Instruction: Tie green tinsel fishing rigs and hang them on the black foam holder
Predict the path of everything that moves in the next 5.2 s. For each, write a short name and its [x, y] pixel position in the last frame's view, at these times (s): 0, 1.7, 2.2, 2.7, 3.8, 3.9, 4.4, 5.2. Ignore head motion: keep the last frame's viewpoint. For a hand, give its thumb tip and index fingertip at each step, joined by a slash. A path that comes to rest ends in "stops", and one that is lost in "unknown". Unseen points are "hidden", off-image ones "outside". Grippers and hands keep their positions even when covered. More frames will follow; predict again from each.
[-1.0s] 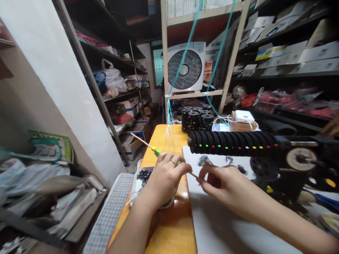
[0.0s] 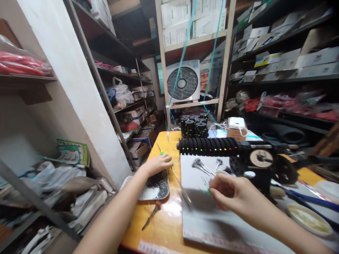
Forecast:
bunch of green fishing rigs: hidden hidden hidden hidden [179, 170] [176, 168] [170, 160] [172, 159]

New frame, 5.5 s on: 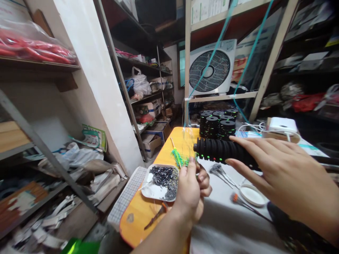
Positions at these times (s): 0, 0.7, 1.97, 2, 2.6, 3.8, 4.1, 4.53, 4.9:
bunch of green fishing rigs: [186, 163] [188, 201] [185, 183] [184, 186] [205, 211] [194, 178] [201, 201] [209, 203] [200, 174]
left hand: [207, 158]/[195, 169] [192, 195]/[204, 217] [191, 176]/[197, 177] [190, 179]/[198, 182] [212, 201]/[221, 207] [198, 169]/[207, 179] [203, 192]/[214, 203] [215, 190]/[222, 207] [207, 165]/[215, 178]
right hand: [231, 164]/[233, 138] [224, 197]/[210, 185] [240, 167]/[234, 145] [238, 170]/[230, 150] [214, 198]/[211, 207] [238, 164]/[229, 143] [226, 183]/[215, 175] [229, 177]/[223, 181] [239, 160]/[226, 145]

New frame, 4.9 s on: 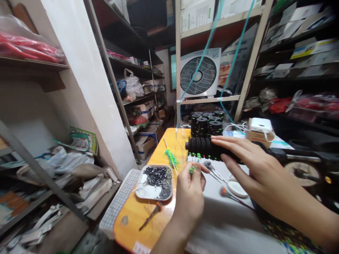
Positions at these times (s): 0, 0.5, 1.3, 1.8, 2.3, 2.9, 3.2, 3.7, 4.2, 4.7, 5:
bunch of green fishing rigs: [192, 170] [197, 170] [207, 192] [212, 193] [213, 196] [198, 178] [201, 168] [187, 193] [198, 218] [233, 229] [225, 219]
left hand: [198, 161]/[205, 173] [203, 162]/[210, 175] [214, 187]/[221, 194] [216, 185]/[222, 192] [225, 190]/[226, 204] [206, 169]/[214, 185] [209, 158]/[214, 171] [190, 179]/[200, 178] [207, 208]/[260, 239] [258, 228]/outside [245, 213]/[250, 241]
right hand: [225, 155]/[214, 142] [217, 160]/[211, 143] [222, 188]/[218, 188] [226, 190]/[221, 188] [228, 196]/[215, 186] [231, 155]/[219, 143] [230, 156]/[218, 141] [240, 165]/[221, 145] unknown

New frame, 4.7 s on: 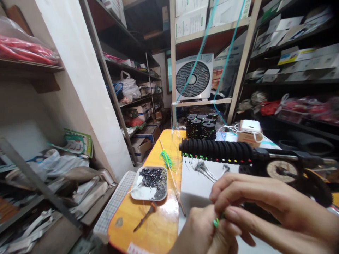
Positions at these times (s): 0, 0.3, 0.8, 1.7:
bunch of green fishing rigs: [216, 222] [210, 213] [199, 174] [212, 188]
left hand: [235, 218]/[236, 249] [226, 207]/[233, 233] [209, 165]/[218, 179] [216, 190]/[215, 187]

